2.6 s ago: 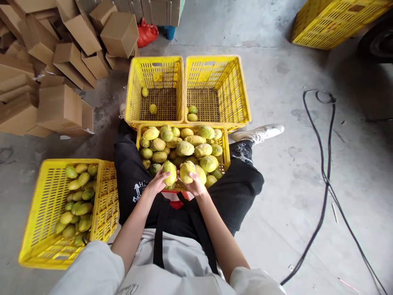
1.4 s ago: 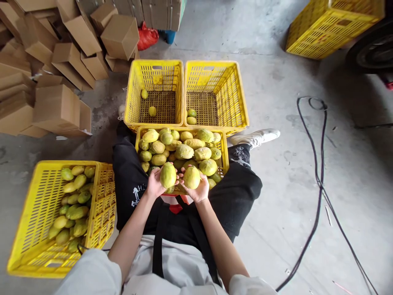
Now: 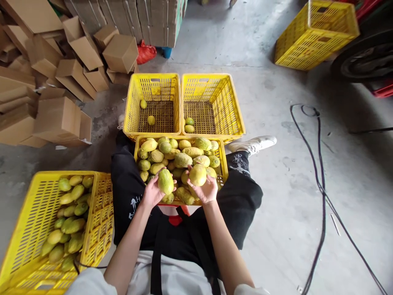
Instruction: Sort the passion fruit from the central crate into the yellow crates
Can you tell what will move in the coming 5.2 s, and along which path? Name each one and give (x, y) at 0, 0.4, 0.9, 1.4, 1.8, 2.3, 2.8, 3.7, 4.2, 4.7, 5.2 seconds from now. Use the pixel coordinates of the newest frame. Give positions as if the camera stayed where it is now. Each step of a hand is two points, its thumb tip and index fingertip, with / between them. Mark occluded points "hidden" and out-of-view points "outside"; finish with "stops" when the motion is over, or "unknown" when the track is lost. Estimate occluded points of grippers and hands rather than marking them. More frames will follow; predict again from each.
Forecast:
yellow-green oval fruit: (166, 181) (162, 178) (159, 178) (161, 180) (160, 178) (164, 179) (158, 176) (156, 178) (165, 153) (172, 109) (172, 109)
yellow oval fruit: (198, 175) (199, 177) (197, 179) (194, 180) (194, 178) (193, 175) (197, 178) (201, 176) (196, 154) (200, 102) (200, 102)
left hand: (159, 175)/(164, 167) (159, 171)/(163, 163) (154, 171)/(159, 163) (155, 170)/(164, 169) (154, 172)/(162, 165) (158, 173)/(166, 167) (155, 171)/(162, 169) (153, 169)/(161, 168) (155, 149)/(164, 146) (117, 111)/(134, 98) (148, 150)/(154, 140)
right hand: (208, 174)/(200, 167) (207, 173)/(201, 164) (205, 177)/(197, 168) (203, 170)/(193, 170) (203, 177)/(197, 169) (201, 171)/(194, 167) (203, 175)/(197, 167) (208, 172)/(197, 166) (210, 151)/(199, 149) (251, 128)/(241, 115) (209, 167)/(204, 163)

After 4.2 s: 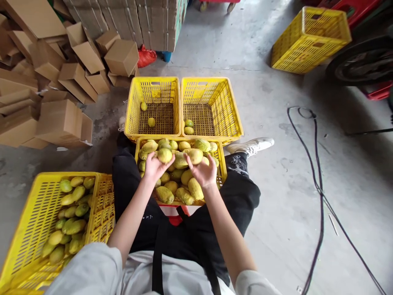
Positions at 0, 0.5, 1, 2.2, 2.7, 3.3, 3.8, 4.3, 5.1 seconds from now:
yellow-green oval fruit: (165, 154) (171, 112) stops
yellow oval fruit: (195, 156) (198, 106) stops
small green fruit: hidden hidden hidden (161, 157) (168, 163) (164, 177) (163, 180) (166, 176) (166, 178)
large yellow fruit: (195, 188) (195, 188) (195, 188) (189, 186) (191, 188) (196, 189) (196, 188) (201, 182) (194, 183)
left hand: (155, 151)/(163, 148) (119, 115)/(135, 102) (148, 151)/(154, 142) (168, 164)/(169, 153) (173, 164)/(170, 161) (159, 170)/(166, 167) (162, 175)/(167, 173) (160, 171)/(168, 169) (161, 172)/(169, 170)
right hand: (208, 152)/(198, 151) (246, 130)/(236, 118) (208, 168)/(202, 164) (183, 189)/(192, 180) (188, 190)/(193, 178) (205, 183)/(192, 175) (201, 182)/(189, 175) (209, 178)/(193, 173) (204, 177)/(189, 173)

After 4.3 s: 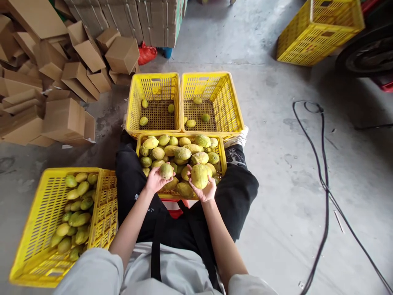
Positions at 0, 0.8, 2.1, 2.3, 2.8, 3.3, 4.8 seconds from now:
right hand: (209, 172)/(193, 168) (204, 171)/(189, 168) stops

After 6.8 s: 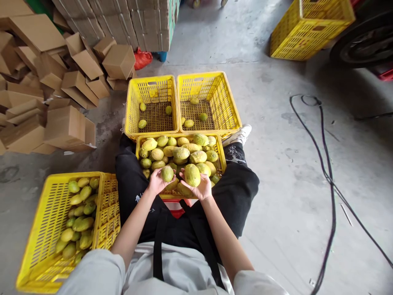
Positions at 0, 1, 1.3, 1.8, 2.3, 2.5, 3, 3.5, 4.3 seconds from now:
large yellow fruit: (192, 175) (210, 171) (215, 173) (210, 174) (199, 171) (202, 174) (197, 176) stops
right hand: (199, 174)/(191, 168) (220, 170)/(213, 161) (223, 170)/(214, 161) (219, 169)/(208, 163) (205, 167)/(195, 161) (209, 169)/(197, 164) (206, 168)/(195, 165) (199, 171)/(192, 164) (200, 172)/(193, 165)

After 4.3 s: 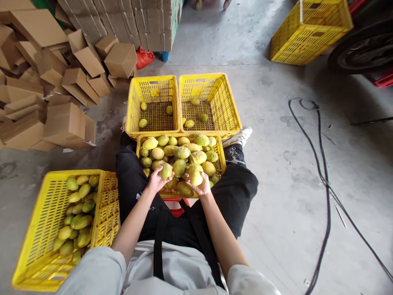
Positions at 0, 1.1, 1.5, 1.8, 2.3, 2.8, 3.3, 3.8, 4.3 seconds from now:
small green fruit: (166, 171) (155, 146) (160, 163) (168, 165) (169, 168) (166, 166) (166, 168) (164, 165) (161, 168)
large yellow fruit: (195, 175) (191, 144) (189, 168) (196, 168) (193, 172) (195, 169) (199, 172) (203, 169) (200, 175)
left hand: (163, 167)/(167, 164) (151, 137)/(157, 135) (152, 155)/(163, 155) (159, 158)/(167, 151) (168, 163)/(174, 160) (158, 162)/(167, 157) (161, 161)/(166, 159) (156, 160)/(163, 152) (156, 160)/(164, 158)
right hand: (200, 172)/(194, 165) (198, 132)/(188, 130) (201, 159)/(190, 155) (205, 159)/(195, 154) (199, 162)/(188, 162) (205, 165)/(196, 158) (208, 162)/(196, 160) (211, 163)/(201, 158) (208, 164)/(196, 162)

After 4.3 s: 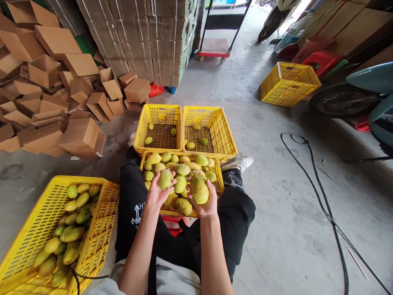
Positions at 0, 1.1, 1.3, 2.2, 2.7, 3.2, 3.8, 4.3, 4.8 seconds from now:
small green fruit: (165, 179) (169, 182) (171, 181) (171, 179) (170, 179) (173, 179) (170, 182) (171, 177) (167, 180)
left hand: (161, 170)/(168, 170) (169, 178)/(173, 172) (167, 174)/(174, 172) stops
right hand: (206, 179)/(196, 176) (207, 181)/(195, 178) (210, 183)/(197, 175) (207, 181)/(199, 170) (215, 183)/(206, 169) (209, 181)/(203, 169) (207, 183)/(203, 169) (207, 184)/(202, 169) (208, 182)/(199, 173)

